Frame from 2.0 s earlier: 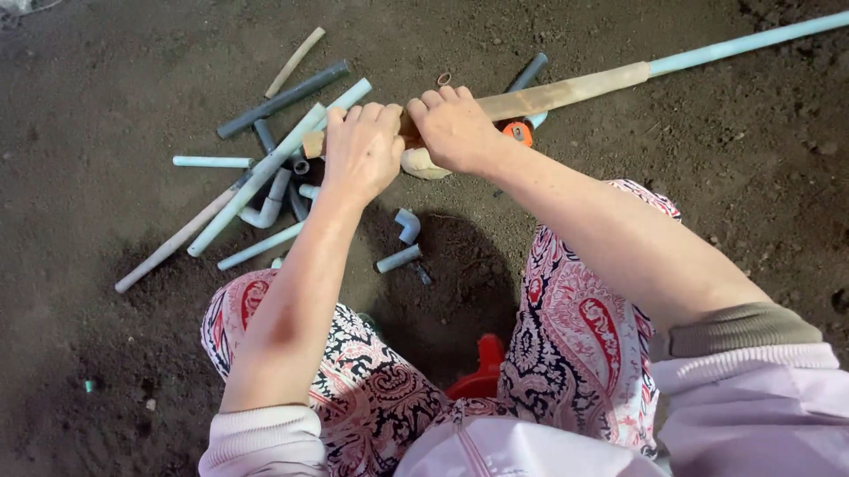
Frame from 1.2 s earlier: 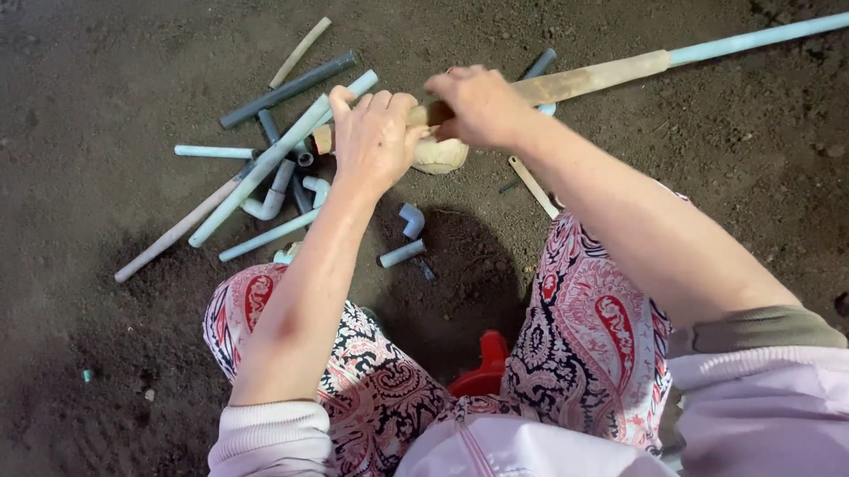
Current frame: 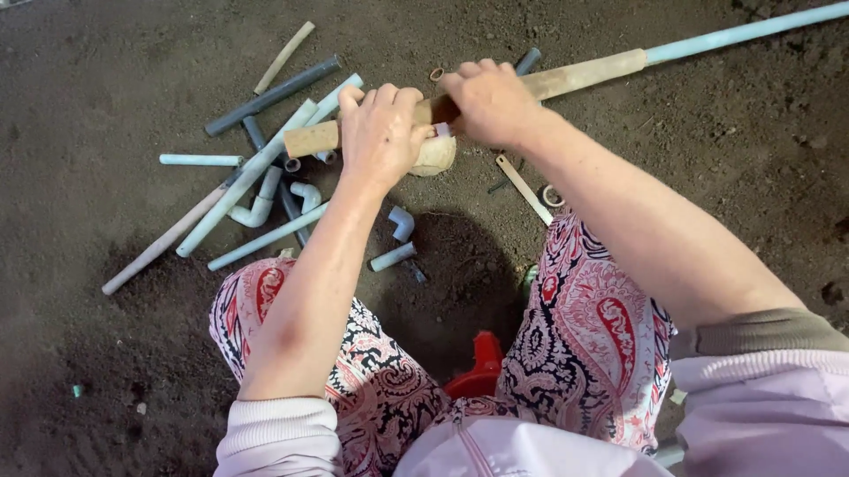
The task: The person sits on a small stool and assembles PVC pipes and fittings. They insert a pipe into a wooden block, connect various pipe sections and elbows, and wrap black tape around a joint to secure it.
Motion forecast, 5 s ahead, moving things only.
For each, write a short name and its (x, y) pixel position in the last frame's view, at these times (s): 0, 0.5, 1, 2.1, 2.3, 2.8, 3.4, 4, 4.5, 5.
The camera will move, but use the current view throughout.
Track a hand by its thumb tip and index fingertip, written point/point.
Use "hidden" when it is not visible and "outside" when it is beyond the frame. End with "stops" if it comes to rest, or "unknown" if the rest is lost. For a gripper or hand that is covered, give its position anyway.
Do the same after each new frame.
long tan hose joined to a blue pipe: (577, 77) (571, 80) (571, 84) (554, 89) (552, 89) (554, 92) (553, 89) (538, 93) (542, 97) (532, 99)
left hand: (425, 125)/(415, 108) (432, 130)/(423, 111) (433, 132)/(429, 116) (440, 136)/(434, 113) (437, 132)/(436, 113) (432, 134)/(438, 123) (438, 134)/(431, 106) (434, 135)/(438, 118) (430, 139)/(439, 127) (461, 145)/(439, 103)
right hand: (446, 117)/(449, 111) (451, 130)/(456, 103) (458, 121)/(465, 112) (463, 130)/(472, 111) (468, 123)/(470, 110) (471, 120)/(474, 118) (485, 118)/(487, 109) (475, 120)/(475, 113) (478, 119)/(479, 125) (493, 119)/(487, 110)

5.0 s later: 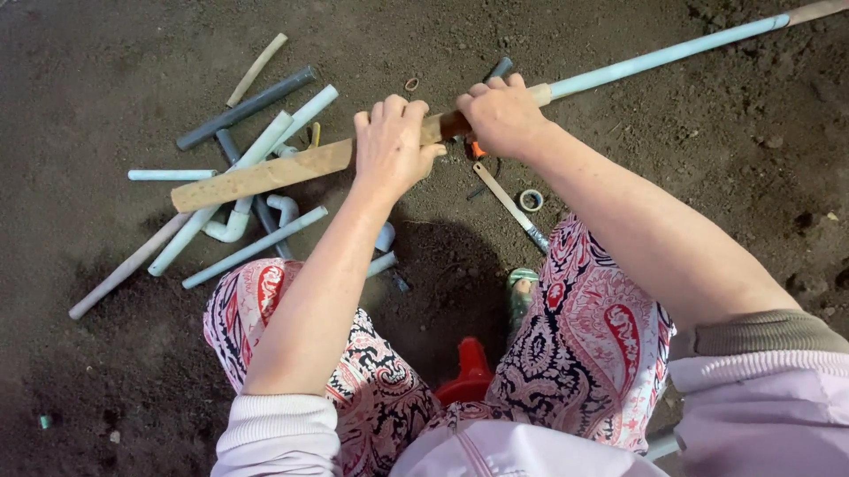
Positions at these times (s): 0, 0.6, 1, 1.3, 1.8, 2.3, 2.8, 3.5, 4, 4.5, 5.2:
long tan hose joined to a blue pipe: (511, 106) (507, 108) (508, 114) (507, 112) (512, 123) (510, 157) (524, 183) (559, 197) (560, 152) (549, 130) (540, 109)
left hand: (443, 152)/(421, 111) (434, 141)/(431, 125) (432, 141)/(430, 135) (451, 149)/(433, 125) (446, 171)/(419, 152) (441, 208)/(416, 181) (452, 245)/(429, 213) (438, 308)/(411, 283) (460, 233)/(450, 209) (255, 187)/(245, 188) (322, 323)/(298, 324)
right hand: (474, 127)/(468, 118) (457, 118)/(467, 117) (461, 122)/(469, 123) (492, 133)/(486, 119) (500, 136)/(488, 133) (658, 69)/(699, 86) (677, 76)/(681, 89) (708, 79)/(742, 81) (502, 197)/(476, 142) (498, 182)/(488, 162) (563, 130)/(552, 91)

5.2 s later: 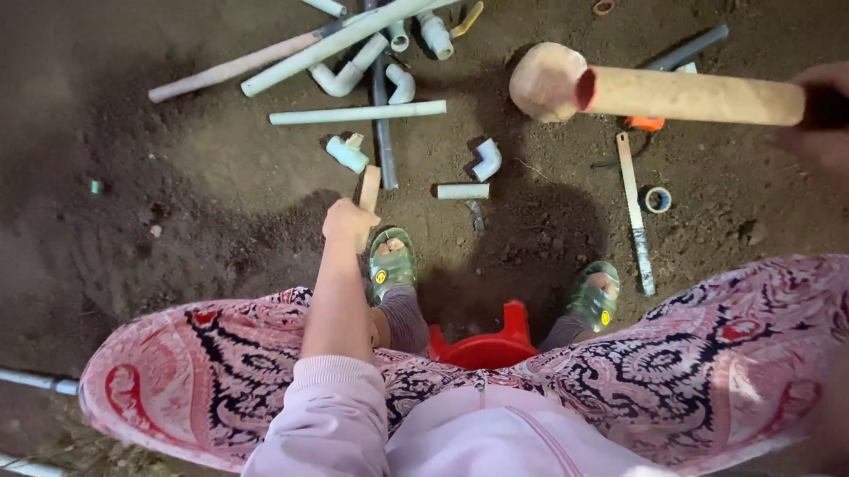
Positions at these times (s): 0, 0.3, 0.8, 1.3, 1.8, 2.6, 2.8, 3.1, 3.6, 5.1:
long tan hose joined to a blue pipe: (756, 102) (742, 57) (749, 76) (698, 62) (677, 58) (665, 62) (660, 63) (660, 63) (658, 102) (663, 107)
pale blue pipe taped to a pink hose: (329, 29) (329, 29) (329, 29) (329, 29) (329, 29) (329, 29) (329, 29) (329, 29) outside (301, 66)
long pale blue pipe: (348, 36) (348, 36) (348, 36) (348, 36) (348, 36) (357, 86) (365, 94) (381, 69) stops
dark grey pipe: outside outside outside outside outside outside outside outside outside (405, 66)
short tan hose piece: (367, 199) (427, 171) (431, 153) (441, 141) stops
left hand: (378, 222)/(353, 212) (446, 184)/(426, 181) (446, 151)/(429, 156) (429, 125)/(423, 124) (402, 30)/(381, 12) (418, 93)/(403, 73) (424, 98)/(410, 83) (408, 54)/(404, 51) outside (352, 60)/(367, 36)
right hand: (768, 140)/(790, 87) (747, 101)/(769, 88) (744, 115)/(763, 66) (703, 95)/(694, 73) (663, 84)/(659, 73) (655, 86)/(654, 72) (655, 84)/(651, 68) (651, 85)/(647, 81) (651, 128)/(646, 103) (658, 131)/(658, 111)

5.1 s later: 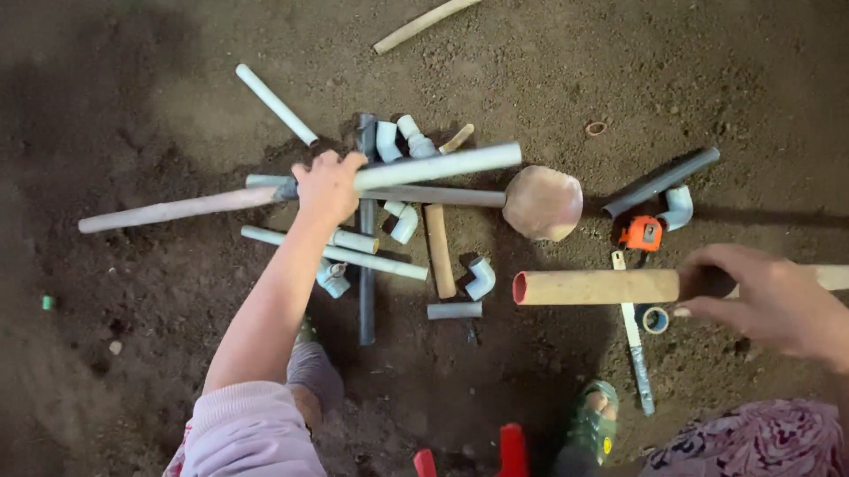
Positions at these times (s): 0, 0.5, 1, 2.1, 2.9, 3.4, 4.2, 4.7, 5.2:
long tan hose joined to a blue pipe: (690, 284) (684, 267) (681, 267) outside outside outside outside outside outside
pale blue pipe taped to a pink hose: (289, 191) (287, 239) (295, 226) stops
short pale blue pipe: (276, 105) (276, 105) (275, 106) (413, 155) (515, 331) (471, 309) (456, 280) (525, 283) (552, 274)
dark grey pipe: (405, 193) (408, 213) (405, 198) stops
left hand: (346, 190)/(362, 163) (353, 229)/(348, 203) (302, 140)/(303, 138) (370, 169)/(366, 134) (565, 392)/(550, 332) (481, 368)/(485, 328) (416, 347)/(412, 312) (495, 342)/(482, 307) (535, 317)/(516, 284)
right hand: (687, 312)/(683, 284) (669, 292)/(677, 278) (663, 294)/(660, 255) (844, 243)/outside (689, 380)/(713, 353) (703, 401)/(714, 327) (652, 318)/(668, 278) (806, 330)/(744, 302) (708, 323)/(714, 304)

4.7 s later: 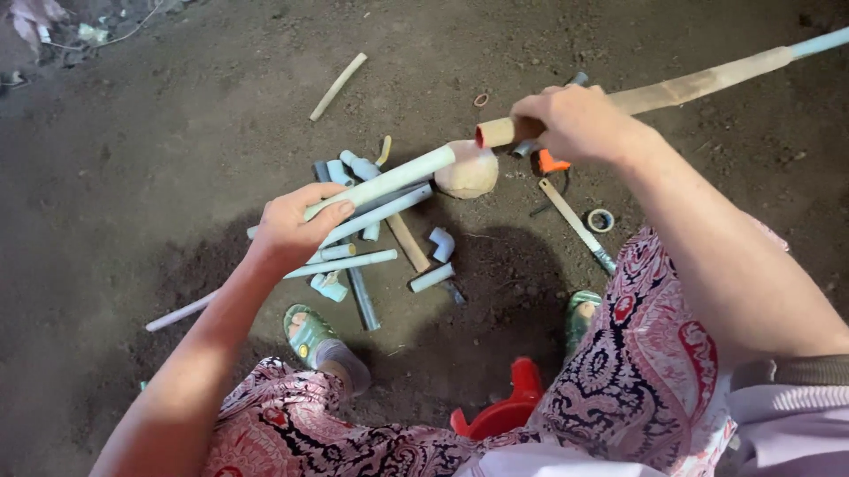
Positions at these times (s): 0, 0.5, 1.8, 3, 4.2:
long tan hose joined to a blue pipe: (670, 93) (711, 90) (704, 98) (630, 133) (591, 132)
short pale blue pipe: (382, 183) (417, 174) (413, 178) (419, 193) (420, 182)
left hand: (346, 206)/(346, 198) (376, 189)/(374, 184) (375, 186)/(371, 183) (407, 212)/(406, 192) (384, 272)/(373, 248)
right hand: (557, 128)/(522, 133) (522, 162)/(518, 147) (496, 174)/(500, 153) (507, 181)/(487, 180) (493, 184)/(478, 171)

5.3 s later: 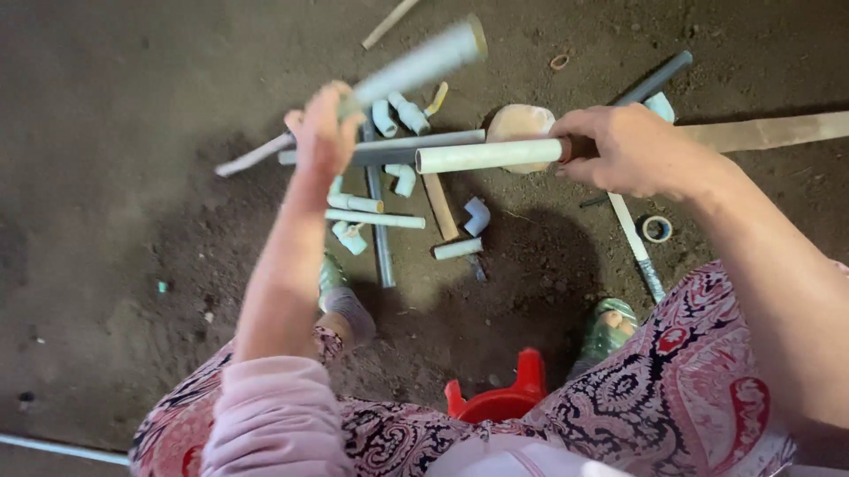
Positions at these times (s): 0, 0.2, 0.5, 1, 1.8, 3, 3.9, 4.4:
long tan hose joined to a blue pipe: (743, 135) (768, 147) (736, 144) (785, 175) stops
pale blue pipe taped to a pink hose: (312, 129) (255, 81) (86, 80) (307, 346) (514, 112) (515, 155) (481, 234) (488, 230)
short pale blue pipe: (488, 155) (485, 165) (466, 152) (478, 220) stops
left hand: (356, 119)/(352, 97) outside outside outside (487, 106)/(481, 85) (455, 100)/(454, 97) (447, 131)/(448, 105) (438, 123)/(438, 120)
right hand: (570, 169)/(548, 150) (556, 178)/(551, 173) (526, 151)/(525, 148) (443, 176)/(449, 135) (488, 121)/(485, 68) (511, 140)/(511, 121) (488, 220)/(453, 159) (485, 198)/(451, 151)

